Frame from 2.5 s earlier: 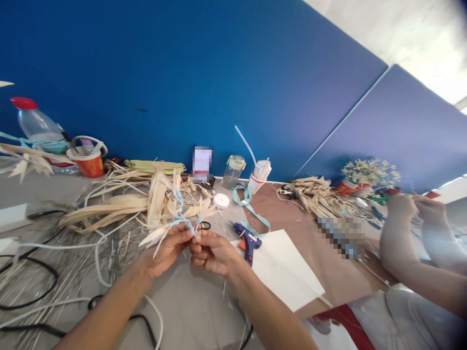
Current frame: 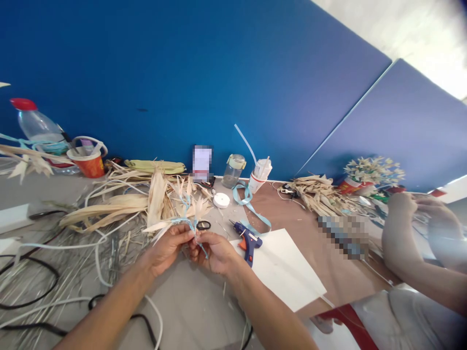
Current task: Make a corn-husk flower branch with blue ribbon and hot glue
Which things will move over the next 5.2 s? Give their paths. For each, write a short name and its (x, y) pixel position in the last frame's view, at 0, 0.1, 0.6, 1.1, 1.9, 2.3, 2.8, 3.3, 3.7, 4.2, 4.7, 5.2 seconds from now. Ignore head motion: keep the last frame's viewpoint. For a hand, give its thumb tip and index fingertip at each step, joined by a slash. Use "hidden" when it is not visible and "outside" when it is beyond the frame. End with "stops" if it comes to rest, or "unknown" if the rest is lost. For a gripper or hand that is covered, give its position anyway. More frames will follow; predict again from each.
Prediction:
corn-husk flower branch with blue ribbon: (185, 216) (184, 216) (180, 216) (181, 212) (194, 217) (195, 217) (198, 217) (197, 216) (203, 214) stops
left hand: (199, 232)/(196, 240) (199, 232)/(196, 240) (194, 233)/(191, 237) (194, 233)/(195, 234) (203, 239)/(200, 244) (203, 240)/(205, 241) (201, 235)/(202, 241) (200, 231)/(199, 239) (201, 236)/(201, 237) stops
right hand: (194, 241)/(195, 239) (195, 242)/(194, 240) (192, 240)/(193, 247) (193, 241)/(193, 251) (197, 230)/(201, 239) (196, 230)/(199, 238) (199, 225)/(200, 231) (201, 223)/(200, 226) (202, 224)/(206, 223) (204, 225)/(207, 221) (201, 231)/(203, 224) (199, 237)/(199, 229)

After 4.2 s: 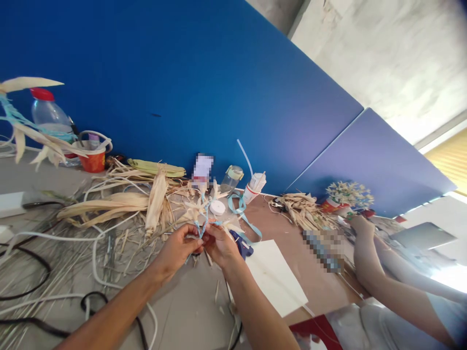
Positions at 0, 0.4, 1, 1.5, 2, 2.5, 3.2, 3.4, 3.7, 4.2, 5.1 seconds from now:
corn-husk flower branch with blue ribbon: (207, 217) (205, 217) (207, 218) (208, 220) (210, 222) (211, 224) stops
left hand: (207, 240)/(202, 236) (205, 238)/(201, 236) (205, 238)/(201, 238) (205, 237)/(199, 235) (204, 238)/(203, 241) (199, 235)/(197, 237) (198, 239)/(198, 239) (198, 238)/(199, 237) (197, 236)/(196, 237) (198, 236)/(193, 240) (201, 234)/(203, 236)
right hand: (206, 227)/(208, 224) (203, 233)/(205, 227) (200, 239)/(201, 231) unknown

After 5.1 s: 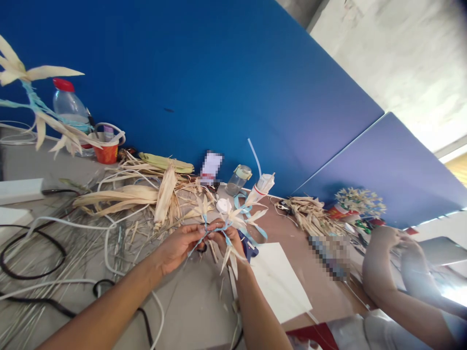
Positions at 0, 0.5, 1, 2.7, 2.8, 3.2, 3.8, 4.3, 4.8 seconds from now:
corn-husk flower branch with blue ribbon: (223, 223) (222, 222) (221, 221) (218, 220) (218, 220) (215, 214) (200, 206) (198, 201) (198, 201)
blue hot glue gun: (249, 248) (249, 248) (249, 248) (249, 248) (249, 248) (249, 248) (249, 248) (245, 247) (268, 247)
left hand: (210, 231)/(211, 233) (211, 231)/(208, 236) (211, 234)/(209, 233) (208, 231)/(205, 227) (208, 231)/(205, 226) (203, 226)/(198, 221) (191, 217)/(187, 212) (187, 214)/(183, 209) (187, 214)/(183, 208)

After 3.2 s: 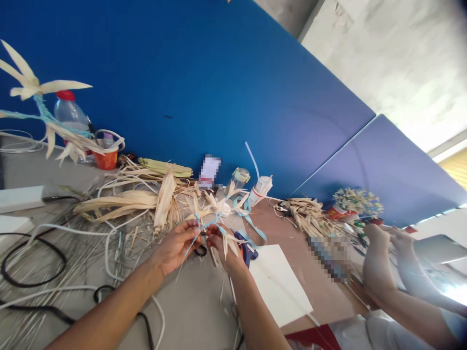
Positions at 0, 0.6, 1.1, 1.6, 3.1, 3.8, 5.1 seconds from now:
corn-husk flower branch with blue ribbon: (215, 218) (199, 210) (198, 205) (197, 205) (203, 207) stops
blue hot glue gun: (247, 251) (247, 251) (245, 250) (266, 249) (221, 239) (218, 239) (258, 249)
left hand: (202, 230)/(198, 224) (190, 221)/(187, 216) (187, 218)/(183, 213) stops
right hand: (209, 236)/(207, 232) (256, 231)/(253, 228) (243, 251)/(248, 263) (262, 251)/(261, 256) (212, 248)/(213, 245) (208, 247)/(211, 251) (260, 251)/(256, 263)

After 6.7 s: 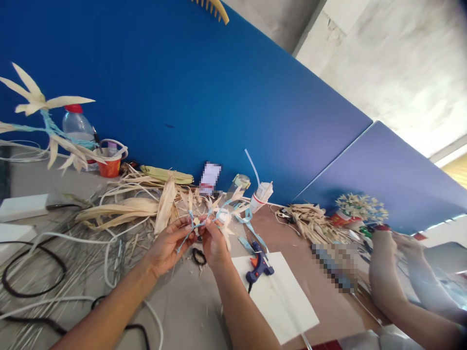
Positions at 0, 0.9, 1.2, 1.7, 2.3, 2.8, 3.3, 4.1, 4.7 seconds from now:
left hand: (195, 228)/(193, 220) (194, 230)/(196, 222) (195, 232)/(197, 225) (198, 239)/(199, 233) (196, 229)/(191, 225) (198, 231)/(194, 227) (197, 235)/(195, 230) (200, 235)/(194, 232) (199, 231)/(193, 229)
right hand: (205, 220)/(202, 220) (203, 222)/(202, 221) (206, 224)/(203, 221) (208, 231)/(209, 233) (203, 218)/(202, 222) (204, 220)/(204, 228) (204, 223)/(203, 225) stops

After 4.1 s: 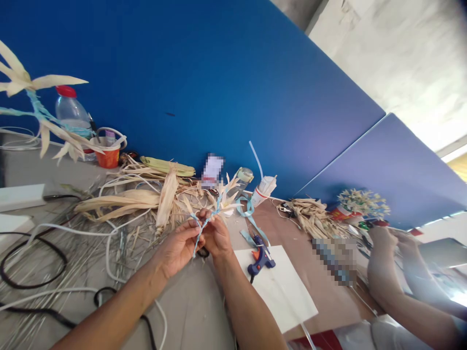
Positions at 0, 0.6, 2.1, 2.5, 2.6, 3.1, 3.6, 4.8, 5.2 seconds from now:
right hand: (210, 218)/(209, 218) (208, 215)/(207, 217) (209, 219)/(209, 215) (200, 220)/(201, 222) (200, 219)/(200, 223) (200, 221)/(198, 215) (202, 218)/(203, 219) (199, 219)/(200, 214) (198, 219)/(197, 214)

